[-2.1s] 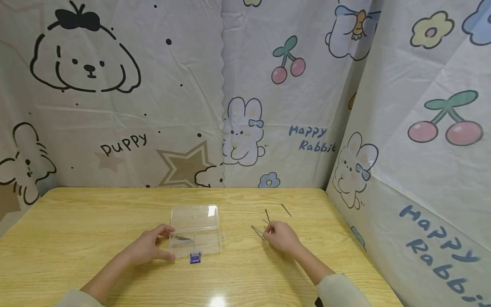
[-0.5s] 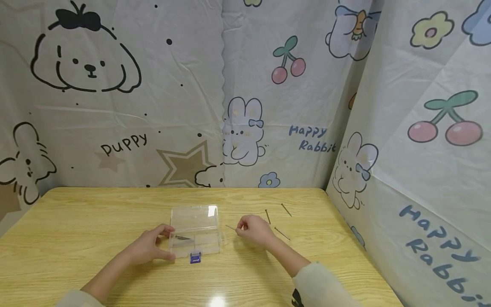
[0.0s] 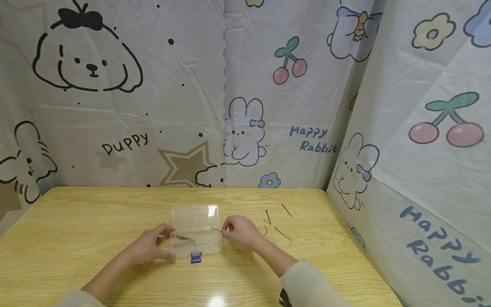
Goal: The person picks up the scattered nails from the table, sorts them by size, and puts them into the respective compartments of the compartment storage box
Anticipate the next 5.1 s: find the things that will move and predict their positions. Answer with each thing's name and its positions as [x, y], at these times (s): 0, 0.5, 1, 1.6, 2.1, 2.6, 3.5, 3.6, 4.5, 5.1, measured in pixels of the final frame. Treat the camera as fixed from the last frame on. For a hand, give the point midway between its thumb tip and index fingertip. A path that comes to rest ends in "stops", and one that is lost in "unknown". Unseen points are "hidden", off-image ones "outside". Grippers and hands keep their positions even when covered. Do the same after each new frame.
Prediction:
long dark nail: [216, 229] [200, 229] [191, 231] [186, 232] [184, 234] [184, 234] [185, 238] [185, 238] hidden hidden
right hand: [223, 230] [208, 230] [200, 231] [194, 232] [194, 233] [194, 234] [195, 231] [197, 229] [234, 215] [258, 216]

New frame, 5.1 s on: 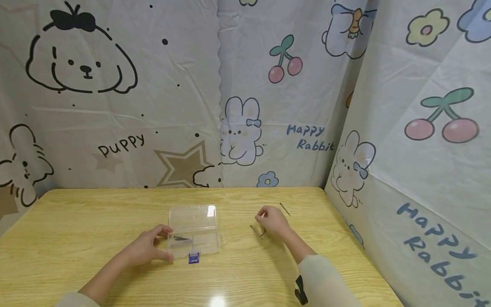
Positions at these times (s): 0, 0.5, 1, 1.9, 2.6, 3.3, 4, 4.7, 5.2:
short thin nail: [265, 221] [265, 221] [265, 221] [265, 221] [260, 220] [249, 221] [238, 223] [223, 225] [211, 229]
right hand: [256, 216] [264, 218] [265, 221] [267, 221] [261, 220] [251, 221] [240, 223] [227, 225] [215, 229]

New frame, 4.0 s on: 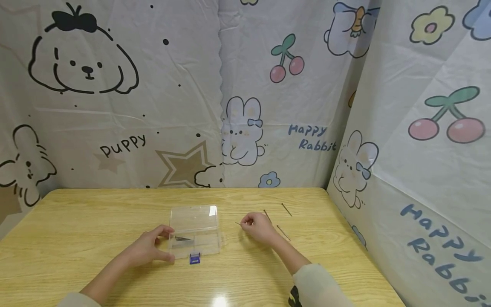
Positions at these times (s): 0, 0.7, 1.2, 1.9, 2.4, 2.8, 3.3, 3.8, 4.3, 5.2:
short thin nail: [239, 223] [224, 226] [212, 229] [200, 233] [201, 234] hidden hidden hidden hidden hidden
right hand: [241, 223] [228, 225] [216, 229] [206, 233] [206, 233] [205, 231] [221, 225] [245, 222] [261, 223] [266, 227]

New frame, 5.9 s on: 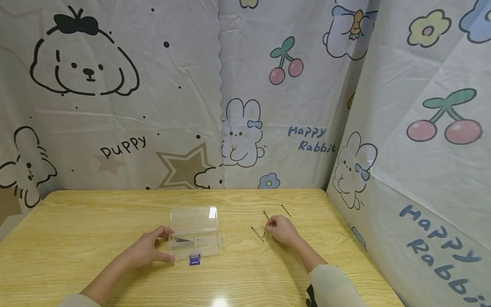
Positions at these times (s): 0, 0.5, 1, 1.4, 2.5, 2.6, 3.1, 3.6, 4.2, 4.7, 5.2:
short thin nail: [264, 227] [258, 225] [251, 226] [247, 226] [225, 228] [223, 228] [213, 230] [208, 233] [208, 235] stops
right hand: [265, 226] [259, 225] [253, 225] [249, 225] [228, 227] [227, 227] [217, 230] [212, 232] [211, 232] [225, 228] [242, 228]

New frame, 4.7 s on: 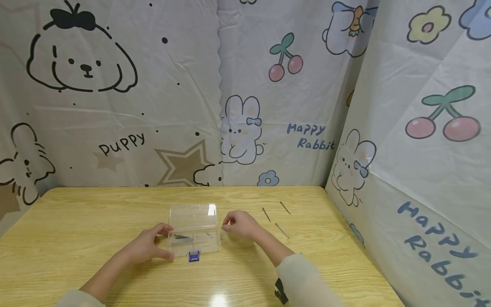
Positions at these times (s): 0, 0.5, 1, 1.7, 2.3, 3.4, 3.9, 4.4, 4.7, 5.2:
short thin nail: [262, 231] [262, 231] [262, 231] [262, 231] [261, 231] [251, 225] [241, 224] [231, 224] [226, 225] [215, 226]
right hand: [224, 226] [241, 225] [257, 225] [263, 227] [263, 228] [253, 224] [243, 224] [234, 224] [229, 223] [219, 225]

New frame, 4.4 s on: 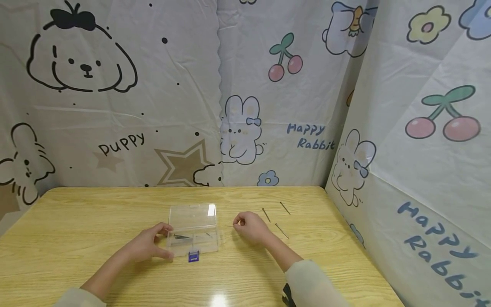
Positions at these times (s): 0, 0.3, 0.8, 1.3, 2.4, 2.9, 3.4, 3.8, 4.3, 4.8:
short thin nail: [231, 224] [226, 225] [214, 226] [206, 229] [202, 232] stops
right hand: [234, 224] [229, 223] [219, 225] [210, 229] [206, 229] [206, 228] [224, 219] [243, 215] [265, 215] [284, 212]

